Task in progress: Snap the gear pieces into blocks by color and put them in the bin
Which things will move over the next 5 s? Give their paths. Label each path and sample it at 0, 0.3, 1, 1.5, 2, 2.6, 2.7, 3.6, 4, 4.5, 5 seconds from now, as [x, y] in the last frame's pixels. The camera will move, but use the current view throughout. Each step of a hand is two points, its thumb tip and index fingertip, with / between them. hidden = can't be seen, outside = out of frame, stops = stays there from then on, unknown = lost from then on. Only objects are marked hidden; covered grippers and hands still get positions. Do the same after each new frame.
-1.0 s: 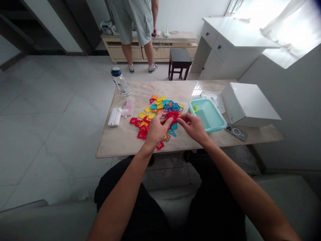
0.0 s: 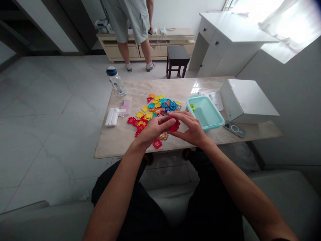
stack of red gear pieces: [173, 125] [171, 120] [145, 107] [149, 108] [146, 106] [160, 110] [161, 110] [162, 110] [163, 115] [164, 121] [165, 124]
red gear piece: [157, 143] [157, 143] [157, 143] [158, 147] [167, 129] [173, 106] [169, 109] hidden hidden hidden hidden
left hand: [177, 120]/[179, 120] [172, 116]/[173, 115] [144, 105]/[143, 103] [151, 106]/[148, 104] [148, 104]/[145, 103] [160, 110]/[156, 108] [161, 110]/[157, 108] [165, 112]/[158, 109] [165, 116]/[161, 113] [170, 122]/[168, 119] [169, 119]/[172, 122]
right hand: [169, 131]/[166, 114] [166, 125]/[164, 110] [163, 147]/[160, 141] [162, 150]/[158, 150] [166, 131]/[169, 131] [174, 112]/[176, 112] [170, 113]/[173, 114] [165, 112]/[166, 122] [164, 119]/[170, 121] [163, 128]/[160, 115] [162, 130]/[161, 114]

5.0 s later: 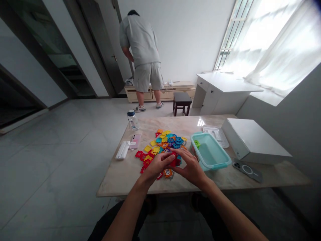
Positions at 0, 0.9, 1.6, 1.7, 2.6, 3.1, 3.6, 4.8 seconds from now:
stack of red gear pieces: [173, 159] [171, 158] [173, 155] [173, 157] [186, 165] [189, 171] [187, 171] [188, 173]
left hand: [176, 155]/[179, 157] [175, 153]/[178, 154] [176, 153]/[179, 157] [177, 153]/[179, 155] [165, 146]/[166, 147] [166, 146]/[167, 147] [161, 145]/[161, 146] [164, 150]/[166, 154]
right hand: [170, 164]/[169, 150] [170, 164]/[170, 149] [171, 163]/[170, 149] [173, 162]/[171, 148] [185, 168]/[186, 165] [189, 175]/[190, 171] [188, 177]/[187, 171] [183, 165]/[182, 157]

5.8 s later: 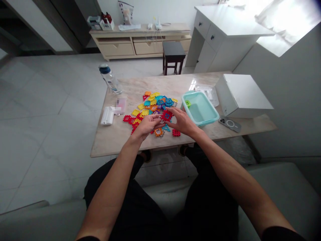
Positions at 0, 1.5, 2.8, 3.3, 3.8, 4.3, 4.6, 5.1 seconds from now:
red gear piece: [167, 116] [166, 116] [164, 114] [165, 114] [166, 109] [169, 106] [168, 107] [167, 113]
left hand: [165, 120]/[163, 118] [165, 115]/[165, 114] [161, 111]/[161, 113] [165, 116]/[160, 112] [164, 112]/[169, 109] [168, 120]/[171, 108] [168, 121]/[171, 108] [164, 122]/[172, 114]
right hand: [166, 122]/[164, 109] [163, 121]/[164, 110] [162, 119]/[164, 107] [163, 118]/[164, 108] [167, 110]/[163, 107] [174, 101]/[157, 109] [175, 101]/[156, 109] [171, 106]/[160, 118]

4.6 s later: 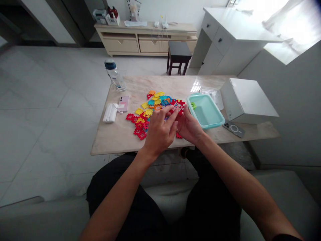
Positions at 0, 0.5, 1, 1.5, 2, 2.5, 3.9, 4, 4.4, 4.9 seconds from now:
stack of red gear pieces: [179, 135] [179, 135] [179, 135] [179, 135] [179, 135] [179, 135] [179, 125] [181, 127] [173, 133] [173, 124]
red gear piece: [178, 108] [176, 114] [176, 117] [175, 121] [179, 121] [179, 134] [173, 134] [173, 134] hidden hidden
left hand: [177, 123]/[180, 109] [172, 124]/[181, 116] [176, 123]/[178, 113] [177, 125]/[176, 118] [161, 111]/[163, 111] [155, 107]/[158, 108] [159, 123]/[157, 119] [161, 124]/[158, 121] [162, 122]/[160, 120] [155, 118]/[156, 117]
right hand: [185, 103]/[164, 110] [181, 107]/[167, 119] unknown

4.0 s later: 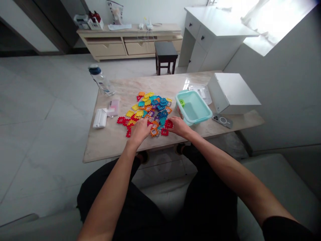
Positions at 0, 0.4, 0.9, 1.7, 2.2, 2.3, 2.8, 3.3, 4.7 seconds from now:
stack of red gear pieces: [169, 125] [164, 131] [163, 123] [155, 121] [159, 121] [158, 121] [159, 125] [156, 119] [173, 130]
left hand: [152, 124]/[149, 122] [151, 122]/[150, 120] [143, 119]/[144, 118] [161, 128]/[162, 115] [163, 128]/[163, 117] [163, 129]/[163, 116] [164, 130]/[168, 118] [162, 127]/[161, 113] [148, 125]/[152, 115]
right hand: [166, 129]/[168, 124] [164, 133]/[165, 132] [163, 128]/[165, 127] [158, 122]/[155, 122] [159, 125]/[155, 123] [159, 125]/[154, 123] [161, 121]/[155, 121] [158, 125]/[151, 126] [175, 133]/[173, 130]

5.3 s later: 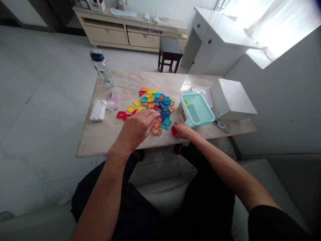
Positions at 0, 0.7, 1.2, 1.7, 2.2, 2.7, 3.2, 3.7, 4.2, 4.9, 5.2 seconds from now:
red gear piece: hidden hidden [133, 125] [138, 119] [169, 115] [168, 116] [168, 123] [176, 129] [176, 130] hidden hidden
left hand: [155, 121]/[162, 116] [152, 120]/[157, 114] [132, 129]/[133, 125] [140, 123]/[139, 115] [172, 119]/[172, 107] [164, 117]/[162, 116] [157, 110]/[153, 109] [155, 108]/[150, 105] [156, 109]/[151, 106] [151, 107]/[147, 104] [141, 127]/[139, 125]
right hand: [175, 134]/[174, 131] [174, 133]/[170, 121] [168, 130]/[167, 122] [172, 126]/[171, 122] [171, 115]/[169, 115] [163, 121]/[166, 112] [169, 128]/[166, 119] [177, 134]/[178, 130] [177, 134]/[179, 131] [177, 136]/[177, 130] [174, 134]/[173, 122]

